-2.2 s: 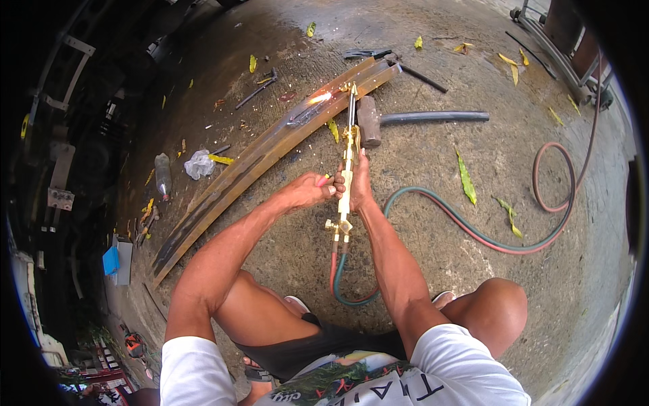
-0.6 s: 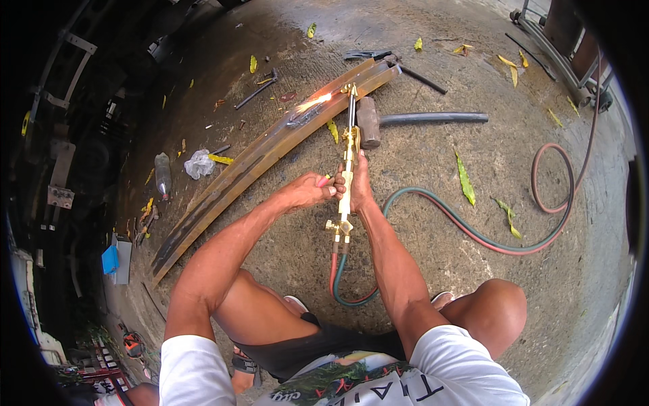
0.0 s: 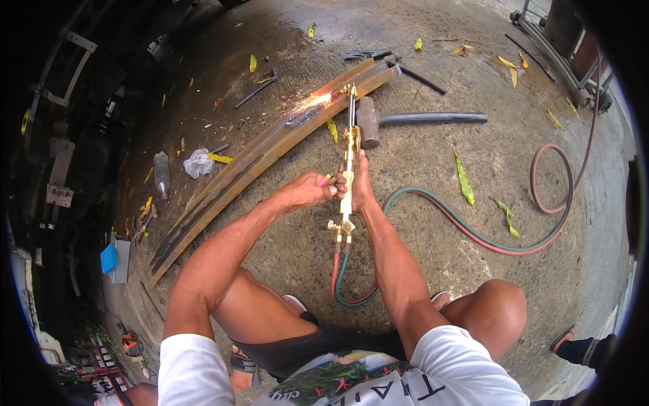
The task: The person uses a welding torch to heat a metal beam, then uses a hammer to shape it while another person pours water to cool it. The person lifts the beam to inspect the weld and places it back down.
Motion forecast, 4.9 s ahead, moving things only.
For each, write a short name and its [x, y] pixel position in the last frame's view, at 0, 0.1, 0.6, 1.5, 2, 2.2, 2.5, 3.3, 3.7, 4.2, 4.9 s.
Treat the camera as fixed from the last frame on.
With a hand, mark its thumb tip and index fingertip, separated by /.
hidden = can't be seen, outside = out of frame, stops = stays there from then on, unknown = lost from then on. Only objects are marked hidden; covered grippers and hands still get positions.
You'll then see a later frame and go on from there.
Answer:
left hand: [333, 194]/[330, 198] [331, 195]/[333, 197] [336, 196]/[341, 194] [335, 196]/[332, 198] [336, 196]/[342, 194] stops

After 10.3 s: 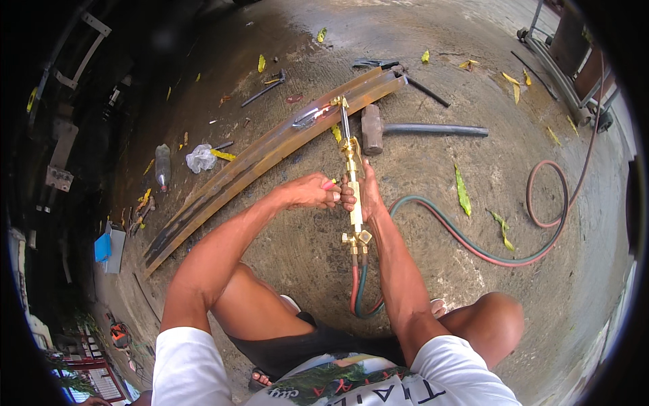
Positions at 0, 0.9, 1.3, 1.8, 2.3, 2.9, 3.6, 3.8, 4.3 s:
brass gas cutting torch: [352, 174] [372, 152] [346, 159] [345, 168] [345, 168] [345, 169] [427, 159] [479, 174] [571, 175]
small pink and yellow lighter: [331, 184] [339, 194] [331, 210] [330, 212] [329, 214] [330, 216] [356, 226] [377, 248] [418, 365]
left hand: [338, 198]/[338, 194] [352, 210]/[347, 219] [340, 227]/[334, 235] [339, 229]/[334, 236] [337, 232]/[333, 237] [337, 233]/[333, 238] [371, 240]/[364, 257] [406, 260]/[397, 278] [487, 387]/[464, 366]
right hand: [369, 157]/[346, 179] [386, 137]/[361, 157] [363, 147]/[339, 173] [364, 155]/[337, 180] [363, 157]/[338, 180] [360, 156]/[338, 180] [424, 161]/[406, 184] [475, 175]/[452, 197] [582, 177]/[552, 211]

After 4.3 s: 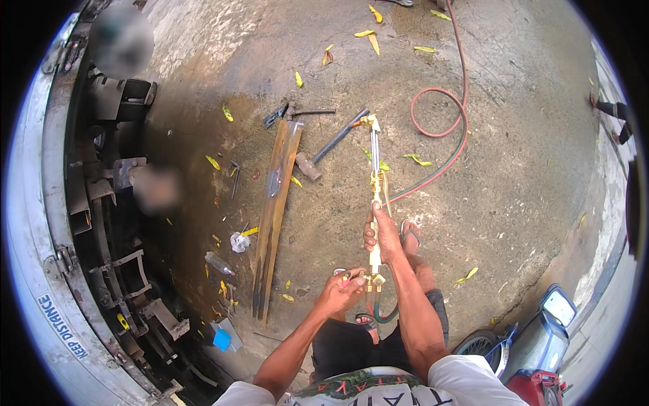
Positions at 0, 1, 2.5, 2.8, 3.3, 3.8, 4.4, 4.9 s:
brass gas cutting torch: [376, 200] [321, 158] [441, 32] [476, 54] [497, 57] [493, 42] [459, 13] outside
small pink and yellow lighter: [345, 279] [278, 156] [377, 291] [400, 299] [419, 293] [407, 294] hidden hidden
left hand: [363, 278]/[366, 273] [294, 144]/[276, 137] [385, 287]/[384, 292] [405, 293]/[409, 293] [420, 285]/[427, 285] [409, 285]/[417, 285] [394, 209]/[410, 219] [382, 198]/[378, 209]
right hand: [377, 204]/[370, 222] [315, 210]/[337, 217] [454, 61]/[472, 62] [485, 82]/[497, 83] [500, 79]/[513, 87] [499, 65]/[514, 74] [478, 41]/[489, 42] outside

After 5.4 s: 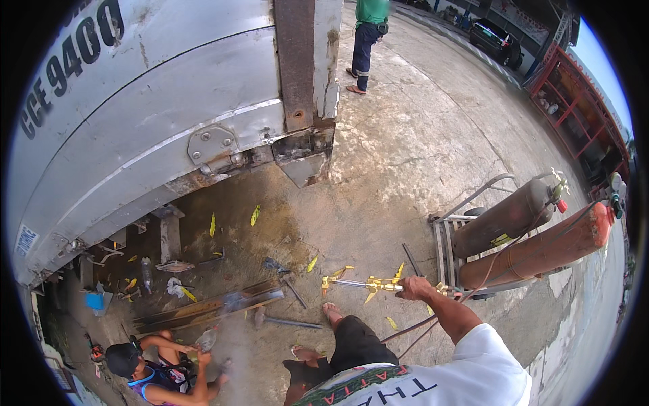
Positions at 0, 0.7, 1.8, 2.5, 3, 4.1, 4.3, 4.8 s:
brass gas cutting torch: [387, 286] [332, 255] [330, 254] [338, 253] [323, 267] stops
dark locking pliers: [275, 266] [275, 266] [275, 266] [275, 266] [275, 266] hidden hidden [259, 259]
left hand: [301, 370]/[298, 373] [328, 358]/[325, 359] [306, 341]/[303, 339] [304, 335]/[301, 333] [300, 333]/[296, 330] [295, 330]/[293, 328] [294, 329]/[292, 327] [299, 336]/[296, 333]
right hand: [399, 295]/[401, 288] [346, 265]/[351, 261] [338, 257]/[344, 254] [352, 257]/[357, 251] [285, 263]/[290, 256] [223, 291]/[221, 286] [232, 287]/[229, 284] [268, 252]/[267, 245]

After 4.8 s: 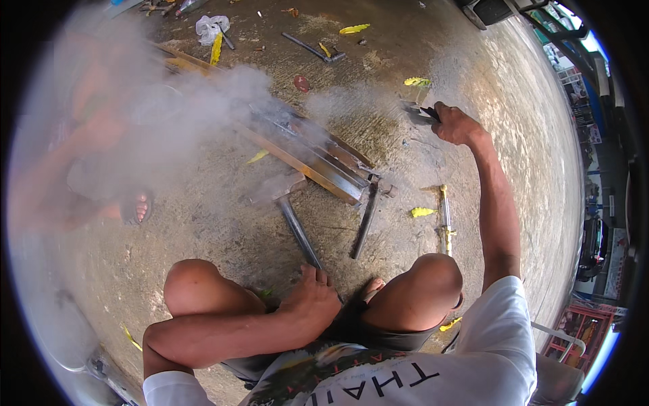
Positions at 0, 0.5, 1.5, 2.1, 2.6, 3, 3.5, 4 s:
dark locking pliers: [422, 114] [400, 169] [415, 200] stops
small ball-peen hammer: [366, 216] [366, 216] [362, 213] [411, 217] [362, 148] [316, 122] [347, 137] [302, 96]
left hand: [319, 307]/[315, 293] [305, 302]/[302, 291] [310, 305]/[304, 299] [323, 302]/[316, 289] [315, 306]/[307, 294] [307, 305]/[299, 297] [314, 304]/[309, 293] [323, 303]/[318, 292]
right hand: [431, 127]/[436, 118] [404, 186]/[409, 178] [360, 238]/[376, 228] [409, 238]/[411, 238] [380, 163]/[381, 160] [330, 130]/[333, 132] [364, 143]/[370, 145] [323, 120]/[328, 117]

